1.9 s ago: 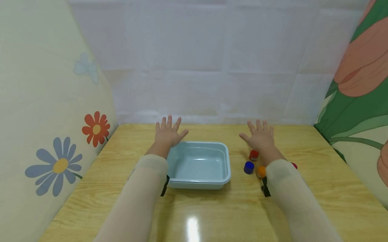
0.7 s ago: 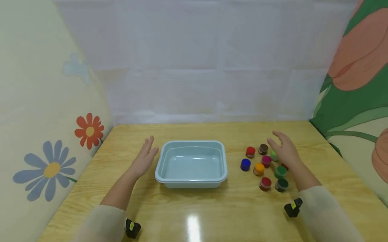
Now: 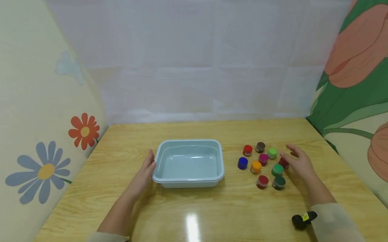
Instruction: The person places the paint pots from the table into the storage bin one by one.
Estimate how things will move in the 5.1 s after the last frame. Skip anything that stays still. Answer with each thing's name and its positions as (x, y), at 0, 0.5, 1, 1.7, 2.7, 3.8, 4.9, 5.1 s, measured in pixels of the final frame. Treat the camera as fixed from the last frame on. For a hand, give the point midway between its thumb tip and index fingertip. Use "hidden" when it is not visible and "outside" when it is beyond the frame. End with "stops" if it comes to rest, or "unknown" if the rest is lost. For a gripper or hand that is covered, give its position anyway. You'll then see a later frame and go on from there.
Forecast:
magenta paint pot: (284, 162) (283, 161) (283, 160) (285, 155) (247, 139) (199, 142) (172, 155) (173, 156)
left hand: (142, 154) (146, 159) (147, 159) (147, 159) (146, 159) (147, 161) stops
right hand: (269, 147) (270, 153) (269, 158) (269, 151) (233, 138) (186, 141) (158, 155) (159, 157)

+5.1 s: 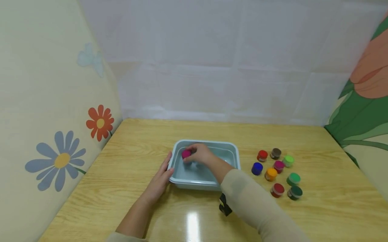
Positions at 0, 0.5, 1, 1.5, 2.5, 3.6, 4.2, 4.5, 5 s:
right hand: (172, 154) (174, 158) (174, 157) (177, 152) (206, 145) (258, 156) (274, 170) (278, 175) (279, 181)

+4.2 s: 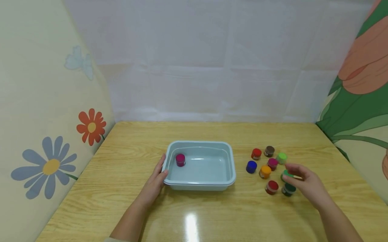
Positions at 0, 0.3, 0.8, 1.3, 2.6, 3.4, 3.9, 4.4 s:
dark green paint pot: (289, 190) (289, 190) (289, 190) (289, 189) (282, 172) (244, 154) (222, 150) (203, 150)
right hand: (269, 168) (272, 173) (274, 178) (272, 183) (265, 167) (228, 150) (207, 147) (188, 148)

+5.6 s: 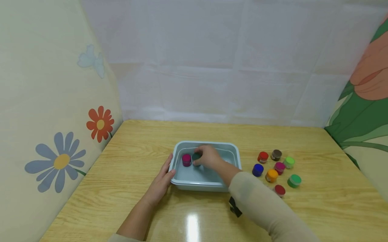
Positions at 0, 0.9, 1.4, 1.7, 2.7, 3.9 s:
right hand: (181, 157) (183, 155) (194, 149) (202, 147) (247, 148) (277, 165)

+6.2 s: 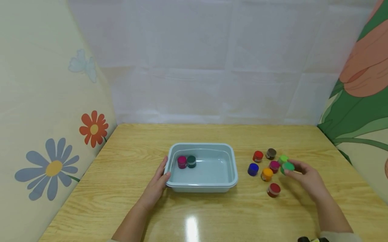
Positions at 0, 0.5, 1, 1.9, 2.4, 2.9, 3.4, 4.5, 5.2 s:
emerald green paint pot: (287, 168) (273, 159) (253, 152) (218, 150) (205, 150) (202, 156) (202, 162) stops
right hand: (271, 163) (257, 155) (237, 149) (202, 148) (190, 149) (187, 154) (187, 160) (188, 157) (200, 148)

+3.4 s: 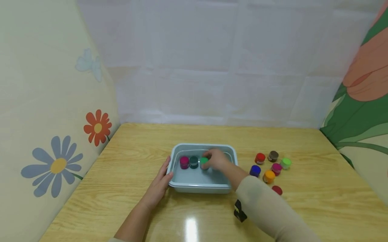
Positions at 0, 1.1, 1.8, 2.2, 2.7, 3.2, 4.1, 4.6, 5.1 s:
right hand: (189, 161) (190, 158) (203, 149) (220, 147) (240, 153) (252, 164) (257, 178) (257, 186) (258, 188)

